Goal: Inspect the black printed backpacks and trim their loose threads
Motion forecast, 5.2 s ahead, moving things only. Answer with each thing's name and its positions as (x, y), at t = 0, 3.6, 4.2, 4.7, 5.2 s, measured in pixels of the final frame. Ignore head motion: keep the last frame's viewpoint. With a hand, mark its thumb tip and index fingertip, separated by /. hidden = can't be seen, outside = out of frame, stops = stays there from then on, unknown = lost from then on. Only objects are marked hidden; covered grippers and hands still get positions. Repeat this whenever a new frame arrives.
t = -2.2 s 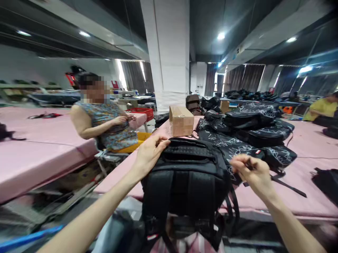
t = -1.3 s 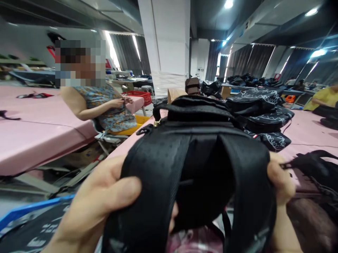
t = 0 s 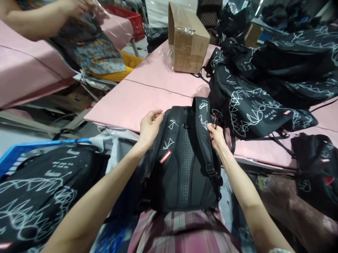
black printed backpack: (184, 158) (189, 145) (188, 149) (184, 155) (181, 162)
small black thread snips: (214, 124) hidden hidden (202, 162) (198, 126)
left hand: (164, 116)/(164, 113) (159, 97)/(162, 100) (156, 98)/(159, 102) (159, 102)/(161, 98) (188, 121)/(182, 120)
right hand: (207, 127)/(208, 129) (226, 129)/(224, 134) (226, 134)/(225, 136) (202, 155)/(194, 148) (201, 127)/(197, 130)

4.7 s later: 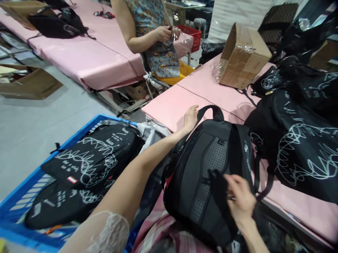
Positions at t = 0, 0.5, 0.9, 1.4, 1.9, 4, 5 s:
black printed backpack: (210, 176) (205, 183) (208, 186) (212, 183) (214, 182) (215, 198) (201, 169)
small black thread snips: (230, 197) (234, 150) (239, 178) (236, 173) (245, 148) (237, 186) (226, 251)
left hand: (202, 115)/(204, 112) (224, 141)/(217, 138) (219, 145)/(218, 145) (227, 153)/(225, 152) (223, 149)/(226, 149) (208, 208)/(210, 213) unknown
right hand: (232, 188)/(225, 176) (237, 153)/(231, 154) (240, 171)/(231, 168) (240, 168)/(229, 163) (245, 151)/(244, 144) (242, 188)/(237, 181) (220, 243)/(226, 242)

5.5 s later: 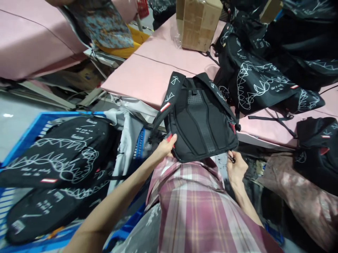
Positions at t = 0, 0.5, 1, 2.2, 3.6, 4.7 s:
small black thread snips: (232, 159) (230, 155) (236, 143) (235, 129) (216, 104) (225, 101)
right hand: (229, 155)/(226, 155) (224, 153)/(220, 152) (235, 143)/(235, 142) (229, 128)/(231, 126) (220, 104)/(216, 101) (226, 103)/(228, 100)

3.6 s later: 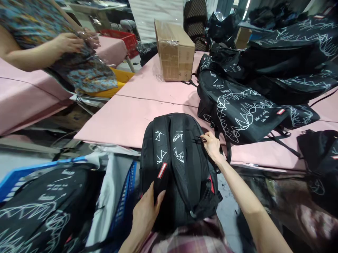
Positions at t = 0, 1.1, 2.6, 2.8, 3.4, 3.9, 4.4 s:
black printed backpack: (177, 169) (183, 165) (181, 169) (180, 169) (179, 165) (180, 171) (176, 179)
small black thread snips: (200, 139) (209, 135) (206, 135) (207, 135) (219, 158) hidden hidden
left hand: (160, 191)/(154, 181) (200, 135)/(199, 137) (201, 136)/(200, 137) (199, 135)/(199, 137) (143, 135)/(151, 143) (153, 183)/(150, 176) (146, 200)/(142, 186)
right hand: (204, 139)/(200, 136) (210, 138)/(212, 134) (208, 136)/(207, 136) (207, 135)/(207, 136) (217, 155)/(218, 151) (218, 164)/(218, 161) (218, 168)/(220, 167)

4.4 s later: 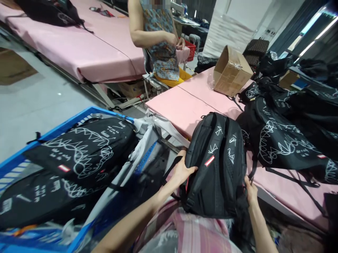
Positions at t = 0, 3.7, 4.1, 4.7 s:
black printed backpack: (217, 165) (126, 148) stops
black printed backpack: (288, 144) (201, 152) (201, 158) (202, 158)
right hand: (244, 177)/(243, 178) (224, 172)/(223, 174) (244, 164)/(245, 162) (229, 167)/(224, 162)

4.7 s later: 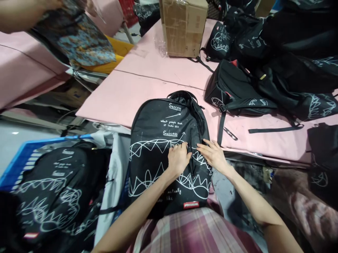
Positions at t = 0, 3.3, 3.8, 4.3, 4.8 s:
black printed backpack: (170, 155) (179, 155) (181, 156) (186, 157) (190, 159)
left hand: (189, 151)/(187, 143) (181, 146)/(179, 146) (179, 145)/(179, 148) (185, 165)/(191, 157) (195, 173)/(198, 161)

